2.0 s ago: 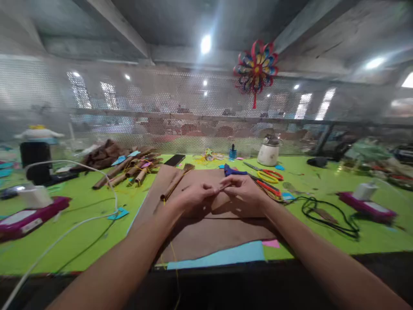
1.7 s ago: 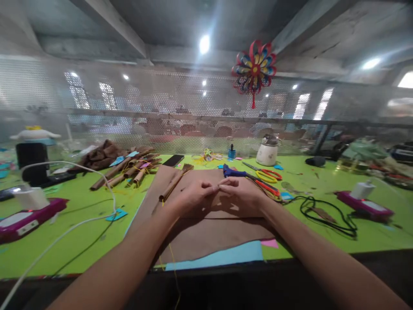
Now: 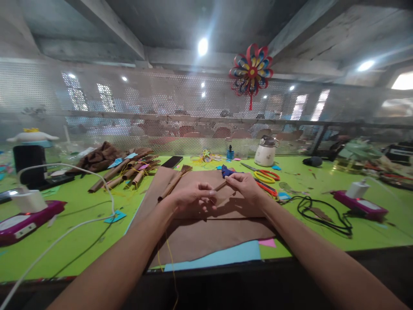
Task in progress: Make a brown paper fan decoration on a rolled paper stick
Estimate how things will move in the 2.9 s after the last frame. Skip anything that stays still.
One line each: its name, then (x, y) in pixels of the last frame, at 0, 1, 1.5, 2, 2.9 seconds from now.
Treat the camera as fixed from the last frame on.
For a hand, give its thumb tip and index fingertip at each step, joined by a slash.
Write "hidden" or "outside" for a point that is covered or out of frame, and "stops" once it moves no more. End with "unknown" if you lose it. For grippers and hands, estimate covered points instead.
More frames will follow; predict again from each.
left hand: (217, 193)/(213, 195) (219, 195)/(209, 203) (220, 190)/(211, 202) (218, 191)/(215, 201) unknown
right hand: (225, 179)/(229, 188) (225, 178)/(234, 187) (221, 187)/(225, 188) (226, 177)/(227, 187) (224, 187)/(225, 190)

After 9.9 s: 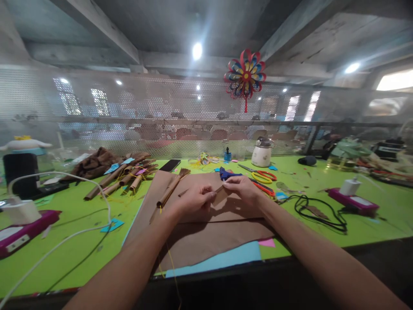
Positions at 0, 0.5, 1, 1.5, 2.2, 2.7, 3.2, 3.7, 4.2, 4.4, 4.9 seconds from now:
left hand: (217, 196)/(211, 202) (215, 193)/(211, 201) (217, 194)/(215, 197) (219, 200)/(223, 201) (214, 191)/(213, 192) (214, 188)/(212, 201) (218, 194)/(218, 201) (220, 195)/(222, 204) (218, 196)/(221, 197) (216, 203)/(217, 200) (218, 196)/(217, 201)
right hand: (223, 187)/(225, 190) (222, 184)/(224, 191) (228, 182)/(221, 179) (221, 193)/(222, 195) (221, 192)/(217, 188) (220, 194)/(216, 192) (220, 196)/(216, 192) (220, 190)/(222, 194) (221, 190)/(223, 191) (221, 189)/(222, 190) (223, 187)/(225, 188)

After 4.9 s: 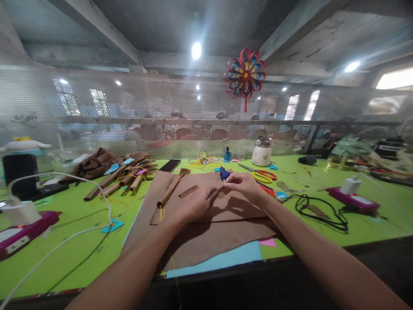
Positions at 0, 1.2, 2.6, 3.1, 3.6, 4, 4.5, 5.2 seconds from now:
folded brown paper strip: (218, 189) (217, 192) (220, 188) (220, 190) (218, 193) (219, 197) (223, 205) (214, 194)
left hand: (218, 196)/(218, 200) (219, 196)/(221, 198) (212, 202)/(215, 201) (218, 196)/(218, 204) (220, 190)/(221, 198) (223, 199)/(226, 205) (222, 194)/(218, 199) (215, 190)/(210, 200)
right hand: (224, 187)/(225, 188) (218, 191)/(220, 192) (227, 179)/(229, 185) (224, 183)/(225, 188) (229, 178)/(223, 180) (225, 191)/(225, 195) (219, 198)/(221, 207) unknown

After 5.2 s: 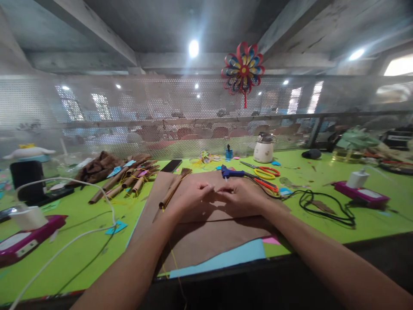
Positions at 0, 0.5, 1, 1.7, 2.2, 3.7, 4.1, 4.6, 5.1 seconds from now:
left hand: (215, 189)/(211, 199) (219, 196)/(222, 202) (215, 195)/(219, 206) (214, 195)/(218, 202) (214, 194)/(219, 195) (218, 205)/(221, 203) (218, 193)/(214, 202) (215, 192)/(211, 200) (219, 193)/(217, 202)

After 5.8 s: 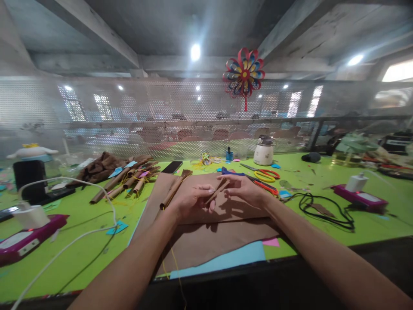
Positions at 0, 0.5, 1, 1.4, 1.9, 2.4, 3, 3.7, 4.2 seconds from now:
right hand: (225, 193)/(219, 183) (223, 194)/(222, 195) (222, 195)/(220, 197) (223, 193)/(219, 194) (222, 196)/(216, 194) (220, 192)/(224, 198) (220, 194)/(224, 197) (221, 195)/(225, 195) (223, 192)/(225, 189)

